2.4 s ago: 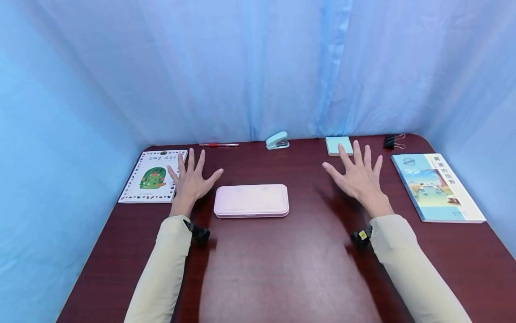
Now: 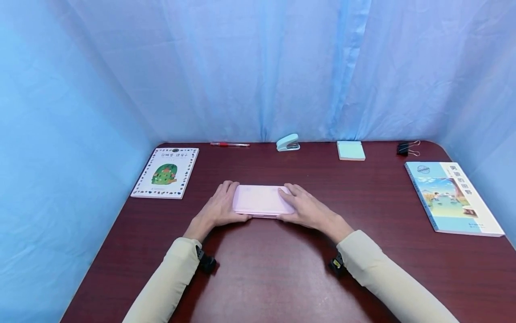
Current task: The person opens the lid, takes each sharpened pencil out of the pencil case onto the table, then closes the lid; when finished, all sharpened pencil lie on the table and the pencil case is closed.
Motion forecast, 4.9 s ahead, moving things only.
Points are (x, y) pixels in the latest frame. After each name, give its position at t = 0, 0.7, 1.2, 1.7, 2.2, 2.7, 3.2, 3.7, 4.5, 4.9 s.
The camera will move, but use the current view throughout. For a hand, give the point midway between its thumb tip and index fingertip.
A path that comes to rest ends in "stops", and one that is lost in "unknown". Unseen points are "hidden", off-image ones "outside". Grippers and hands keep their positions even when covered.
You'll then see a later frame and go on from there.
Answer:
pink pencil case: (264, 201) (263, 201) (264, 200) (261, 201) (263, 191) stops
dark blue pencil with white eraser: hidden hidden hidden hidden hidden hidden (262, 196) (321, 189) (345, 186) (349, 188)
right hand: (282, 201) (283, 202) (284, 201) (286, 187) (302, 159) (281, 198) (285, 198) (342, 190) (360, 185) (308, 188)

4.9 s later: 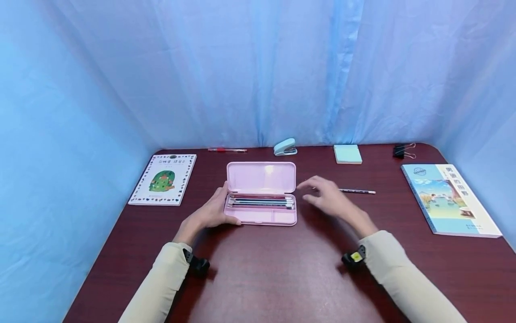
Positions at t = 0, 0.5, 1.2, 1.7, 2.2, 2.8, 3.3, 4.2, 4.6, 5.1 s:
pink pencil with black end: hidden hidden (297, 197) (341, 202) stops
right hand: (306, 191) (280, 206) (315, 198) (360, 201) (363, 199) (323, 196) (273, 206) (278, 207) (280, 208) (292, 203)

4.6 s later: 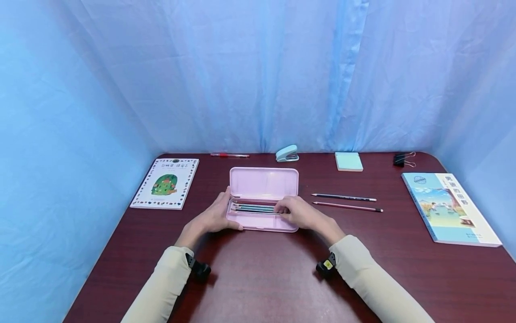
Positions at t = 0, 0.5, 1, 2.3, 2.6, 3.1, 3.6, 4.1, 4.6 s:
black striped pencil: (264, 213) (269, 208) (337, 213) (358, 219) stops
right hand: (282, 213) (294, 208) (353, 212) (335, 204) (294, 206) (280, 209) (280, 210) stops

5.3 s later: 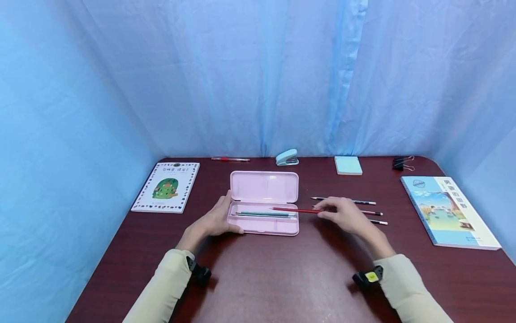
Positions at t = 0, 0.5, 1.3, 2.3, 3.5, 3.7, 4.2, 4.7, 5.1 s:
red pencil with white eraser: (303, 211) (353, 227) (355, 229) (360, 233) stops
blue striped pencil: hidden hidden hidden (265, 216) (352, 230) (358, 238) (362, 238) stops
right hand: (319, 211) (370, 227) (360, 220) (284, 217) (371, 231) (378, 237) (381, 239) (360, 222) (298, 211)

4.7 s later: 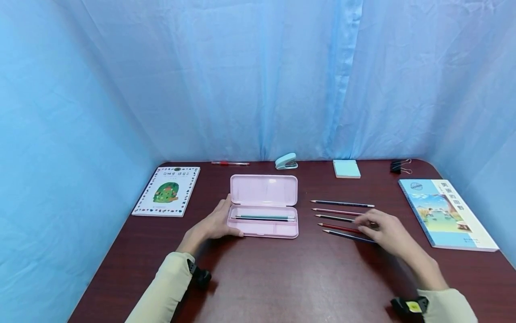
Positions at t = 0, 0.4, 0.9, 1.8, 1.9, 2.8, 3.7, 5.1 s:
teal pencil with white eraser: (264, 216) (264, 216) (262, 216) (262, 219) (273, 217) (360, 248) (366, 250) (366, 250)
right hand: (358, 224) (297, 213) (279, 216) (282, 218) (288, 217) (374, 248) (332, 230) (293, 218)

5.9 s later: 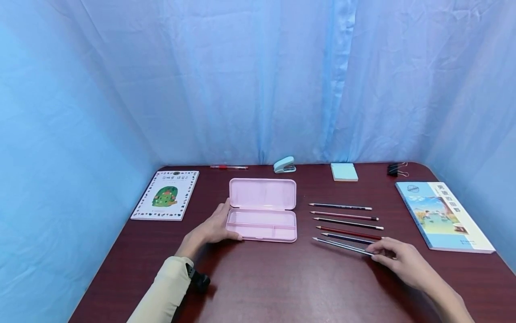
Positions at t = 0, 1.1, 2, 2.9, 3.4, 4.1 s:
navy striped pencil: (350, 248) (362, 263) (370, 265) stops
pink striped pencil: (261, 224) (261, 224) (261, 224) (264, 221) (316, 224) (365, 273)
right hand: (371, 251) (382, 261) (279, 222) (282, 219) (334, 226) (389, 278)

